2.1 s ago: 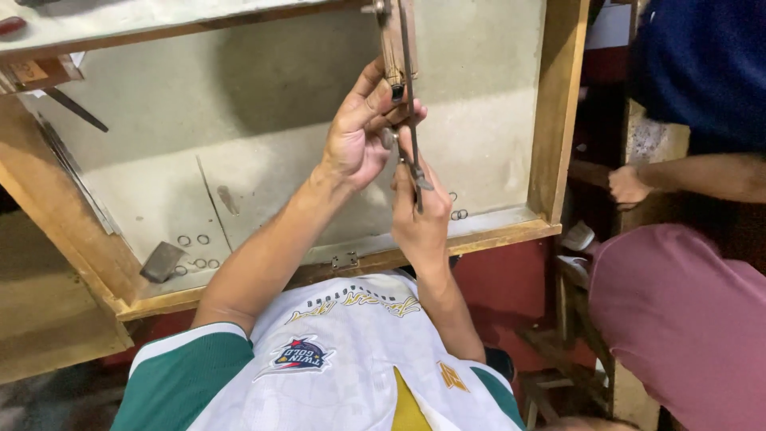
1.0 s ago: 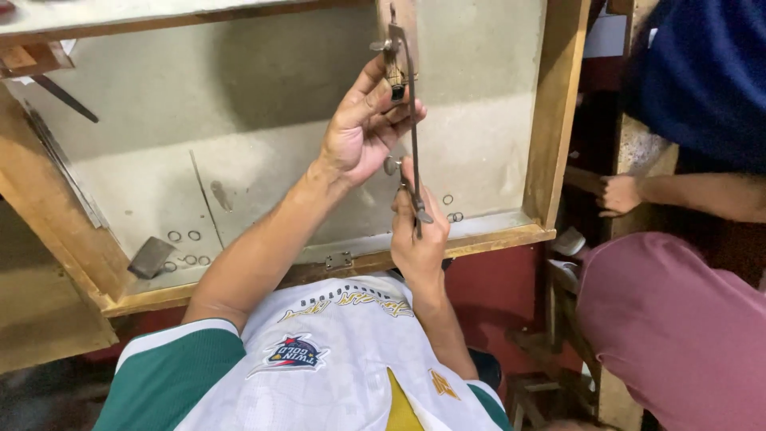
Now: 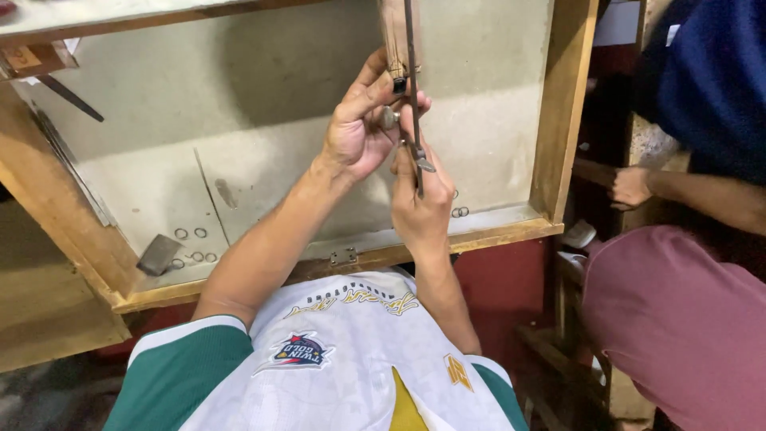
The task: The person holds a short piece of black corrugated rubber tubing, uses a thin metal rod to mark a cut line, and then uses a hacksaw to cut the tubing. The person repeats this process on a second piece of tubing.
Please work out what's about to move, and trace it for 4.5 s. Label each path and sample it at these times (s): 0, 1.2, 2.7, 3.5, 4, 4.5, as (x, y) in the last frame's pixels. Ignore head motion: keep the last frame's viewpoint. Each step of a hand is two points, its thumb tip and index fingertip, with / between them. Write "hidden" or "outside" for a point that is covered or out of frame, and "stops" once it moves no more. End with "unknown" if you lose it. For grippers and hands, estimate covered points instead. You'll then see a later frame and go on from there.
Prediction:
small metal hacksaw with black handle: (414, 90) (410, 107) (429, 165) (524, 157) (508, 157) (497, 161)
left hand: (387, 80)/(393, 54) (390, 85)/(392, 50) (385, 139)/(390, 149) (400, 168)/(401, 161) (423, 161)/(421, 153) outside
right hand: (402, 156)/(404, 122) (402, 170)/(404, 135) (407, 217)/(407, 194) (493, 229)/(498, 212) (504, 211)/(519, 197) (372, 98)/(396, 84)

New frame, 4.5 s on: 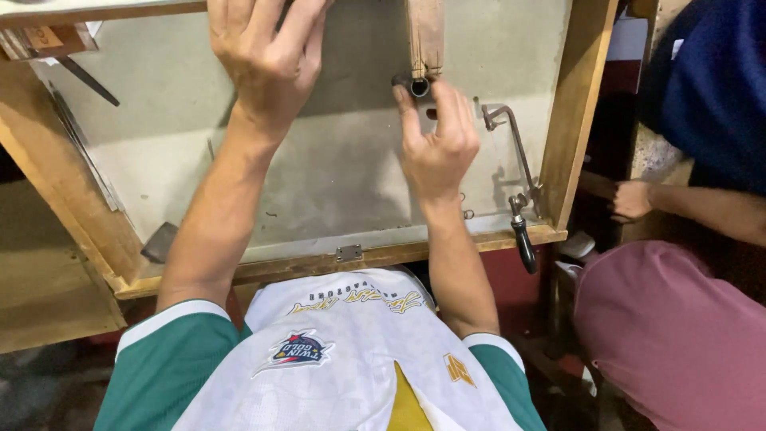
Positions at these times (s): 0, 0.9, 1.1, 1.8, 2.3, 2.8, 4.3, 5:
black corrugated tubing: (413, 85) (412, 144) (436, 160) (443, 173) (443, 169) (444, 173) (442, 181) (439, 181)
small dark ring of tubing: hidden (395, 97) (407, 114) (412, 147) (411, 154) (413, 160) (413, 170) (409, 171)
left hand: outside (389, 105)/(387, 97) (405, 125)/(402, 114) (410, 164)/(407, 152) (407, 162)/(412, 155) (411, 166)/(411, 162) (414, 179)/(411, 174) (413, 183)/(408, 175)
right hand: (397, 97)/(421, 85) (395, 144)/(405, 110) (415, 155)/(431, 131) (420, 173)/(436, 146) (417, 166)/(429, 145) (417, 168)/(426, 150) (419, 176)/(428, 158) (419, 178)/(425, 158)

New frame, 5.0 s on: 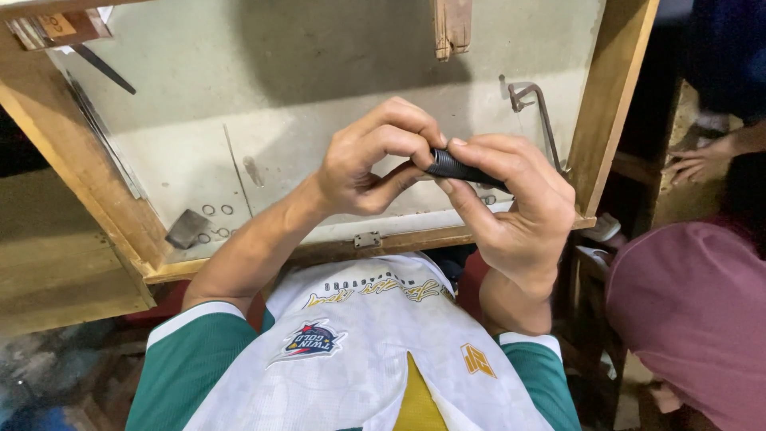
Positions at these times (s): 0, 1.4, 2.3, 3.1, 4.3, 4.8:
black corrugated tubing: (467, 171) (454, 167) (454, 159) (455, 161) (456, 139) (454, 139)
long thin metal rod: hidden hidden (559, 264) (501, 299) (504, 270) (506, 269)
small dark ring of tubing: (433, 160) (422, 171) (416, 159) (420, 165) (422, 138) (421, 139)
left hand: (437, 173)/(432, 165) (414, 169)/(410, 170) (413, 164)/(411, 161) (427, 172)/(420, 166) (417, 151)/(415, 145) (417, 152)/(414, 145)

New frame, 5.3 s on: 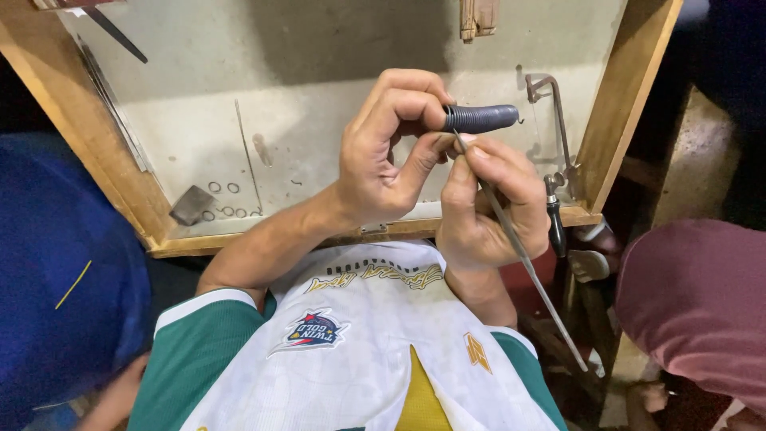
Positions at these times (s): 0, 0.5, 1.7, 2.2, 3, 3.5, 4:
black corrugated tubing: (481, 120) (478, 121) (455, 114) (459, 170) (422, 183) (420, 190) (422, 189)
long thin metal rod: (523, 255) (516, 258) (735, 84) hidden hidden hidden hidden
small dark ring of tubing: (448, 119) (444, 122) (423, 104) (440, 140) (427, 151) (423, 158) (425, 159)
left hand: (443, 132)/(439, 126) (438, 138)/(435, 129) (420, 117)/(418, 115) (433, 144)/(431, 143) (415, 152)/(421, 152) (411, 164)/(417, 160) (414, 165)/(421, 160)
right hand: (466, 155)/(481, 158) (465, 157)/(474, 162) (681, 56)/(601, 78) outside/(615, 2) (411, 179)/(444, 167) (408, 184)/(440, 174) (409, 184)/(443, 175)

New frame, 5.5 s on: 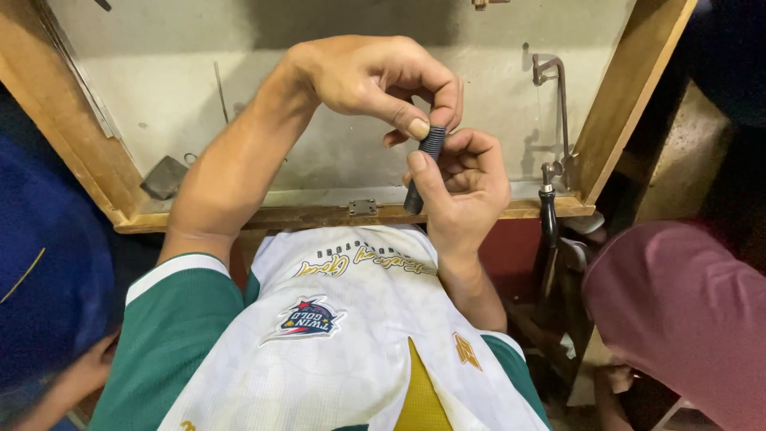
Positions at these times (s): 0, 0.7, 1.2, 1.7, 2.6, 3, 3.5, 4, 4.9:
black corrugated tubing: (424, 168) (430, 156) (450, 136) (457, 69) (463, 53) stops
long thin metal rod: hidden hidden hidden hidden (716, 10) (619, 83) (625, 74) stops
small dark ring of tubing: (437, 129) (441, 114) hidden hidden hidden hidden hidden hidden hidden
left hand: (427, 134)/(428, 129) (434, 120)/(436, 110) unknown
right hand: (417, 152)/(447, 149) (426, 145)/(451, 137) (446, 139)/(473, 127) (495, 59)/(499, 52) (621, 5)/(625, 15) (513, 36)/(531, 30) (507, 16)/(522, 17) stops

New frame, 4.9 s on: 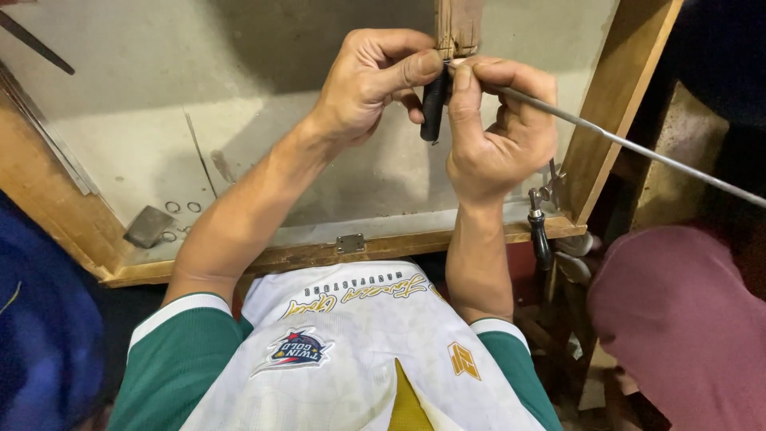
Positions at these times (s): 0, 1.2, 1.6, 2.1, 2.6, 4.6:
black corrugated tubing: (433, 103) (434, 102) (433, 102) (431, 102) (431, 102) (437, 119)
long thin metal rod: (602, 132) (590, 136) (590, 141) (586, 141) (581, 147) hidden
left hand: (439, 58)/(444, 75) (440, 61)/(447, 73) (441, 60)/(446, 73) (440, 63)/(448, 74) (440, 62)/(440, 78) (439, 131)/(447, 106)

